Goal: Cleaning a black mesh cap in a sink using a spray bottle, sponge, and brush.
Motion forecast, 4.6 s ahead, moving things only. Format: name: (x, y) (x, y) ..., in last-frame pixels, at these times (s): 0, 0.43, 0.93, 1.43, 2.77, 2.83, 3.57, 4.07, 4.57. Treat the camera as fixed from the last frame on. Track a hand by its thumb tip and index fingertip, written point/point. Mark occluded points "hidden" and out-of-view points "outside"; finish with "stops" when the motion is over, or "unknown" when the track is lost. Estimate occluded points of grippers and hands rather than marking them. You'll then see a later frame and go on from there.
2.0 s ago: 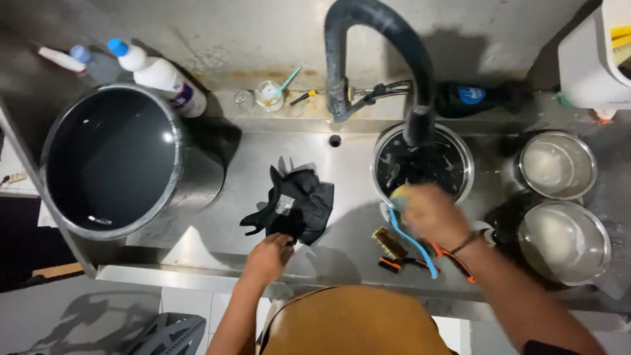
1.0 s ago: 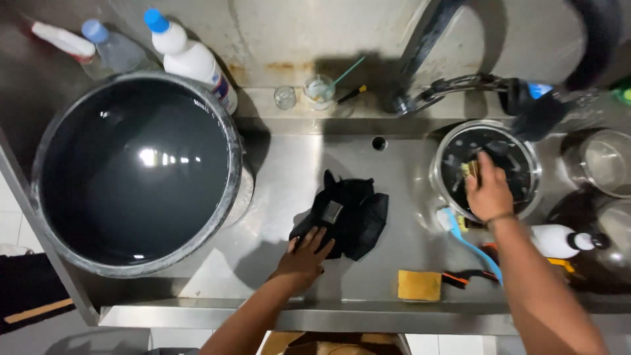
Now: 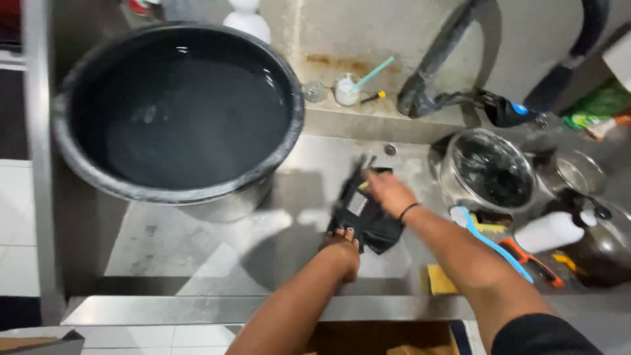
black mesh cap: (369, 215) (371, 210) (359, 213) (365, 217) (374, 218) (377, 219) (378, 233) (381, 219) (390, 229)
wooden scrub brush with yellow bristles: (366, 183) (374, 177) (362, 201) (393, 168) (361, 215) (381, 188) (355, 193) (395, 171) (464, 166)
left hand: (350, 278)/(357, 244) (354, 271)/(359, 240) (357, 278)/(362, 248) (373, 282)/(366, 267) (369, 247)/(342, 203) (369, 244)/(341, 196) (367, 249)/(340, 205) (368, 246)/(341, 205) (374, 236)/(370, 204)
right hand: (367, 195)/(367, 186) (374, 185)/(369, 169) (357, 201)/(366, 211) (394, 174)/(390, 157) (364, 218)/(359, 214) (379, 189)/(377, 186) (370, 191)/(363, 191) (391, 179)/(387, 181) (457, 169)/(458, 155)

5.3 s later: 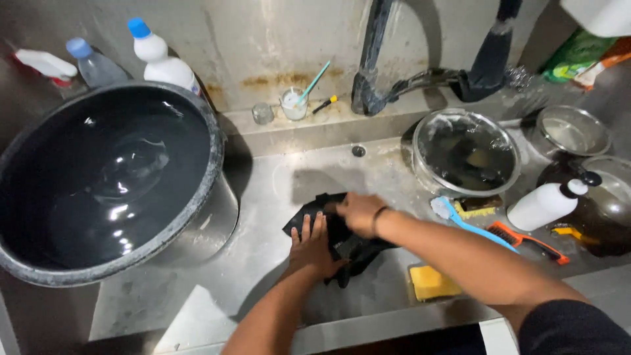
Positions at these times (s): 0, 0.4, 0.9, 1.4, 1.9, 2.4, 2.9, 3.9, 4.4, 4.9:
black mesh cap: (340, 237) (346, 229) (338, 226) (334, 233) (340, 233) (334, 220) (333, 221) (343, 237) (326, 237) (335, 246)
wooden scrub brush with yellow bristles: (340, 208) (405, 158) (333, 240) (355, 197) (409, 155) (331, 231) (348, 173) (356, 187) (359, 221) (353, 183)
left hand: (347, 261)/(324, 219) (345, 258)/(320, 219) (343, 262)/(321, 214) (347, 255)/(317, 212) (347, 262)/(324, 212) (351, 255)/(320, 211) (350, 253)/(317, 210) (375, 238)/(352, 197) (365, 246)/(344, 201) (369, 243)/(342, 200)
right hand: (345, 212)/(341, 203) (403, 166)/(396, 154) (335, 231)/(338, 223) (351, 191)/(353, 186) (409, 152)/(405, 131) (327, 212)/(329, 209) (338, 186)/(341, 182) (356, 184)/(357, 166) (357, 217)/(358, 208) (354, 195)/(353, 183)

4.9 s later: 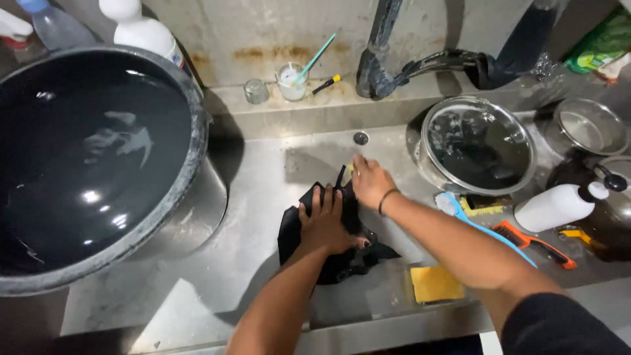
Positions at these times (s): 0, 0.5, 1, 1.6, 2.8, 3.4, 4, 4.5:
wooden scrub brush with yellow bristles: (353, 174) (366, 234) (420, 141) (348, 207) (379, 230) (343, 183) (412, 178) (352, 208)
left hand: (367, 241)/(340, 192) (365, 237)/(338, 190) (353, 244)/(346, 193) (358, 235)/(337, 187) (353, 229)/(333, 183) (355, 232)/(336, 186) (355, 227)/(333, 182) (351, 225)/(329, 182)
right hand: (353, 187)/(353, 173) (368, 219)/(358, 208) (419, 144)/(419, 122) (358, 211)/(349, 187) (364, 218)/(356, 199) (345, 194)/(339, 172) (421, 183)/(415, 173) (351, 199)/(351, 186)

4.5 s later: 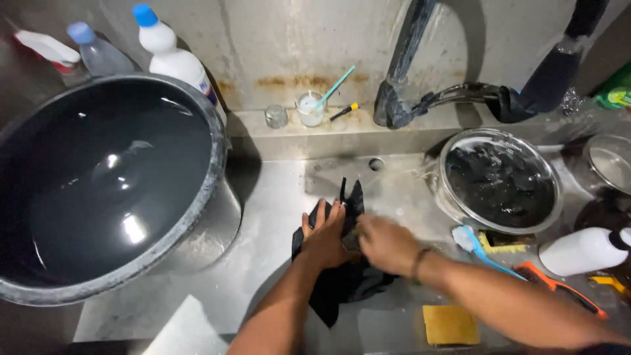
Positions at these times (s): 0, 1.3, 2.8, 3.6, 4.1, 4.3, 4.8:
black mesh cap: (340, 264) (339, 257) (347, 244) (349, 236) stops
wooden scrub brush with yellow bristles: (363, 237) (455, 181) (453, 182) (350, 260) (355, 238) (350, 233) (352, 252)
left hand: (361, 255)/(341, 209) (356, 219)/(338, 217) (338, 216)/(332, 223) (333, 223)/(340, 229) (333, 221)/(336, 226) stops
right hand: (362, 228)/(363, 214) (456, 182)/(463, 165) (454, 176)/(457, 171) (351, 268)/(349, 246) (356, 264)/(358, 244) (352, 242)/(354, 226) (355, 256)/(355, 235)

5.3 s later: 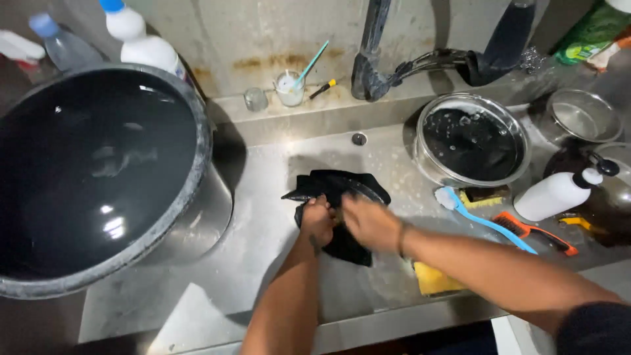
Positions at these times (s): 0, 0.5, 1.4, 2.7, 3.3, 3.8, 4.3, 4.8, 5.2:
black mesh cap: (340, 209) (339, 205) (333, 245) (313, 250) (327, 232) (324, 222) (311, 213) (322, 226) (317, 223)
yellow sponge: (436, 279) (436, 279) (436, 279) (436, 279) (436, 279) (432, 273) (447, 145) (307, 208) (301, 198)
wooden scrub brush with yellow bristles: (344, 210) (346, 235) (327, 217) (331, 208) (408, 202) (430, 202) stops
left hand: (324, 193)/(324, 198) (321, 195)/(322, 199) (337, 239)/(331, 215) (315, 248)/(323, 217) (333, 228)/(341, 211) (334, 273)/(350, 247) (292, 239)/(283, 228) (314, 246)/(281, 200) (313, 249)/(283, 204)
right hand: (345, 221)/(344, 203) (349, 239)/(345, 219) (344, 191)/(332, 183) (328, 234)/(320, 237) (411, 205)/(397, 187) (436, 266)/(416, 260) (449, 144)/(444, 139) (322, 210)/(316, 205) (319, 205)/(314, 201)

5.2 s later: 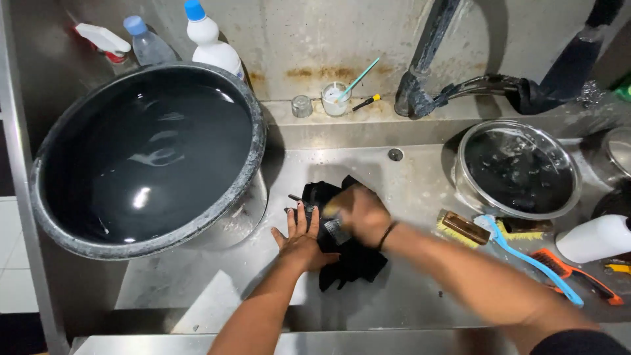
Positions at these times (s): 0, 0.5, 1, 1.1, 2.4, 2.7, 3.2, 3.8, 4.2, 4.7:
black mesh cap: (345, 235) (348, 230) (353, 233) (351, 228) (349, 233) (353, 229) (354, 234) (361, 241) (355, 202) (354, 222)
yellow sponge: (333, 208) (335, 218) (370, 201) (381, 189) (349, 200) (381, 189) (412, 218) (450, 273) stops
wooden scrub brush with yellow bristles: (463, 230) (463, 230) (463, 230) (463, 230) (463, 230) (463, 230) (463, 230) (443, 220) (382, 206) (489, 181)
left hand: (338, 260)/(314, 212) (337, 258)/(314, 211) (340, 259)/(317, 212) (340, 259)/(317, 212) (342, 258)/(322, 210) (342, 254)/(320, 209) (334, 237)/(304, 191) (349, 216)/(330, 197) (356, 183)/(356, 185) (350, 282)/(358, 259)
right hand: (347, 218)/(343, 214) (337, 231)/(334, 225) (357, 207)/(363, 197) (377, 187)/(382, 183) (360, 210)/(358, 207) (376, 197)/(374, 197) (412, 224)/(411, 220) (437, 227)/(432, 206) (369, 188)/(375, 180) (472, 180)/(492, 166)

